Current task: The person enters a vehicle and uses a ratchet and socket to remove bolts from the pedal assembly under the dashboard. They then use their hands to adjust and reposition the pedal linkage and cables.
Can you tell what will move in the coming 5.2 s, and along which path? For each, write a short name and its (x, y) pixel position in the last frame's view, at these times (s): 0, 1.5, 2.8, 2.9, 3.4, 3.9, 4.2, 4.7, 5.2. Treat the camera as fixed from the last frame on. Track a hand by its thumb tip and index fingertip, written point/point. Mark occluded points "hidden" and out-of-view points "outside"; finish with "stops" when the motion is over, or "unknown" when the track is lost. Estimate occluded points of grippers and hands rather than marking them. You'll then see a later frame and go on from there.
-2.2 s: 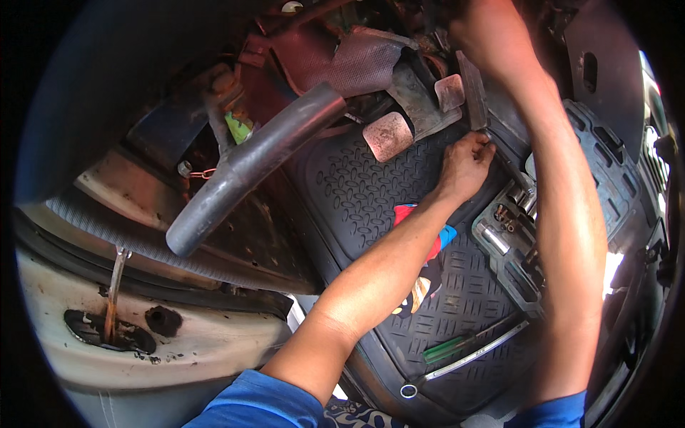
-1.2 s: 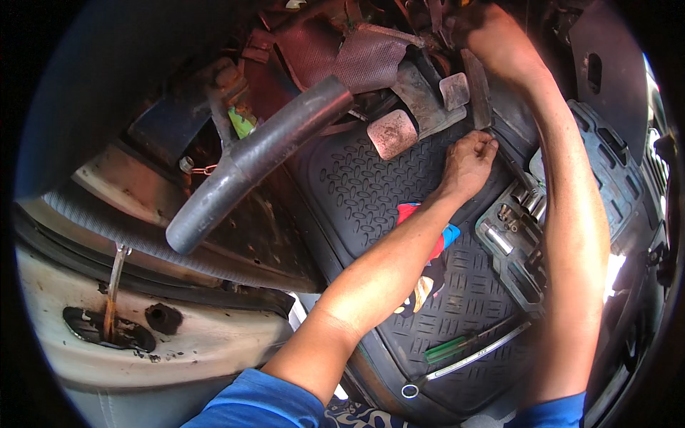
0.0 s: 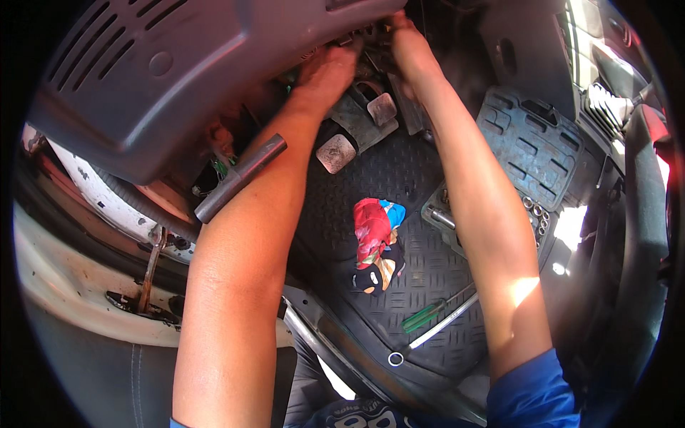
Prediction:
chrome ratchet wrench: (432, 144) (433, 116) (398, 70) (395, 75) (402, 57) (386, 129) (397, 54) (384, 126) hidden
left hand: (338, 57)/(354, 38) (354, 57)/(354, 40) (356, 55)/(348, 33) (353, 58)/(348, 37) (353, 55)/(349, 36) (347, 56)/(348, 41) (355, 56)/(352, 35) stops
right hand: (388, 21)/(378, 28) (428, 74)/(419, 77) (379, 71)/(391, 62) (378, 74)/(390, 60) (384, 64)/(391, 50) (365, 74)/(368, 69) (386, 59)/(384, 46) (383, 65)/(389, 52) (384, 63)/(383, 52)

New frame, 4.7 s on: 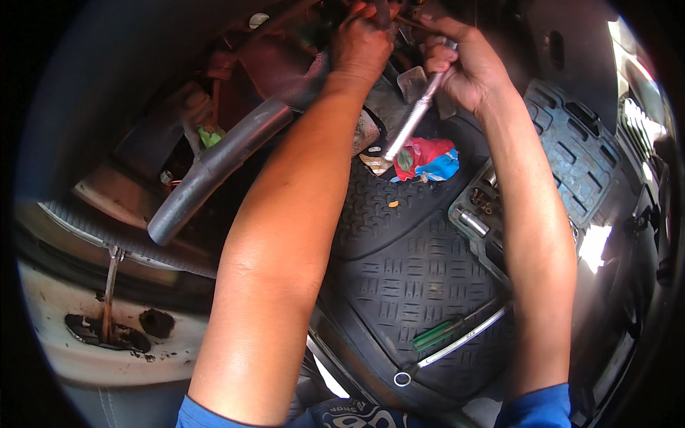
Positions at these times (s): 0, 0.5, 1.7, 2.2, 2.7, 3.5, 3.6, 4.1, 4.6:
chrome ratchet wrench: (422, 105) hidden (434, 102) (420, 94) (451, 44) (427, 207) (427, 216) stops
left hand: (389, 25)/(389, 6) (392, 21)/(394, 2) (388, 28)/(388, 6) (385, 18)/outside stops
right hand: (423, 35)/(430, 22) (426, 32)/(425, 21) (416, 26)/(415, 26) (452, 8)/(438, 4) (443, 50)/(426, 12) (387, 175)/(379, 176) (382, 182)/(382, 177) (425, 11)/(409, 35) (431, 48)/(419, 12)

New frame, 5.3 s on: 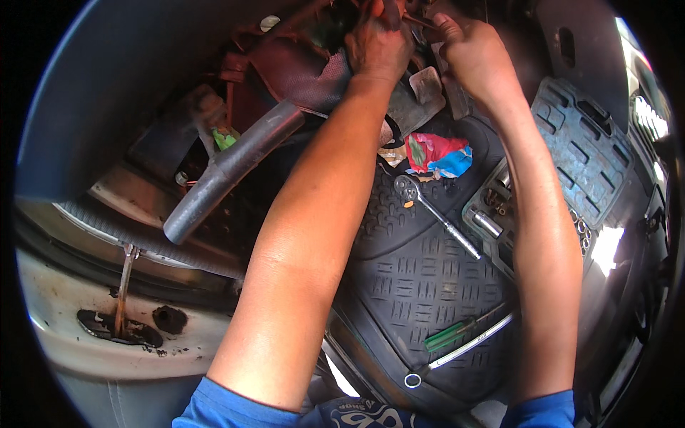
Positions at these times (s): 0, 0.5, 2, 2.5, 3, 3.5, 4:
long socket extension bar: (417, 21) (415, 19) (414, 33) (427, 32) (419, 40) (459, 39) (512, 65)
left hand: (396, 19)/outside (396, 18)/outside (399, 26)/outside (330, 21)/(311, 12) (317, 9)/(321, 10) (325, 7)/(336, 2) (377, 48)/(368, 44)
right hand: (430, 24)/(430, 26) (445, 22)/(449, 15) (427, 45)/(427, 29) (435, 45)/(430, 22) (442, 56)/(440, 43) (492, 61)/(490, 46) (572, 112)/(564, 96)

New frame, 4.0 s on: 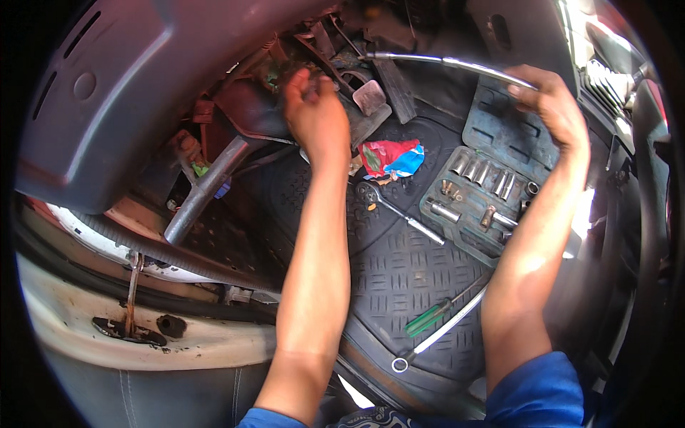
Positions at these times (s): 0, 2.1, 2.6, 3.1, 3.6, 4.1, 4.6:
long socket extension bar: (449, 62) (464, 157) (471, 156) (463, 153) (461, 157) (469, 160) (469, 160)
green-handled screwdriver: (439, 310) (439, 310) (439, 310) (439, 310) (444, 306) (344, 189) (282, 120)
left hand: (324, 72)/(317, 69) (298, 59)/(288, 58) (306, 59)/(302, 60) (330, 116)/(331, 112) (432, 314)/(426, 298) (299, 80)/(287, 81) (294, 91)/(295, 97)
right hand: (513, 92)/(505, 79) (509, 151)/(505, 137) (515, 150)/(510, 137) (505, 141)/(496, 129) (502, 140)/(498, 123) (462, 126)/(453, 95) (454, 129)/(448, 102)

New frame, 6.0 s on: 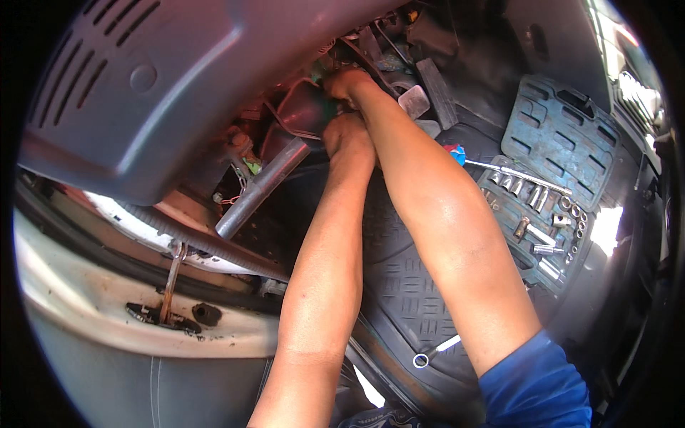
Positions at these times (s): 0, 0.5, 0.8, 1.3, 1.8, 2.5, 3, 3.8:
green-handled screwdriver: hidden hidden (329, 114) (320, 80) (315, 84) (318, 85) (317, 80) hidden
left hand: (364, 124)/(354, 124) (332, 92)/(324, 89) (317, 90)/(308, 97) (315, 92)/(300, 79) (309, 90)/(298, 90) (313, 63)/(290, 77) (311, 69)/(295, 75) (310, 96)/(300, 95)
right hand: (319, 92)/(328, 79) (334, 103)/(326, 97) (322, 89)/(313, 84) (321, 101)/(313, 92) (346, 102)/(340, 94) (352, 109)/(338, 93) stops

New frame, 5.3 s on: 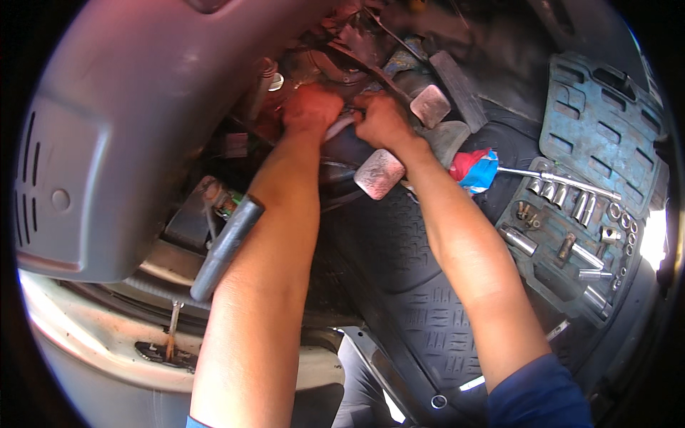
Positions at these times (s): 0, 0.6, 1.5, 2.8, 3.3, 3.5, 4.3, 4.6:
left hand: (329, 94)/(315, 96) (321, 123)/(315, 117) (317, 111)/(306, 111) (315, 106)/(303, 103) (302, 118)/(294, 107) (306, 120)/(297, 112) (330, 107)/(311, 103) (304, 108)/(293, 107)
right hand: (354, 114)/(350, 101) (366, 96)/(357, 90) (369, 95)/(360, 90) (319, 95)/(329, 102) (312, 97)/(309, 107) (316, 113)/(310, 118) (321, 75)/(315, 77) (313, 88)/(303, 86)

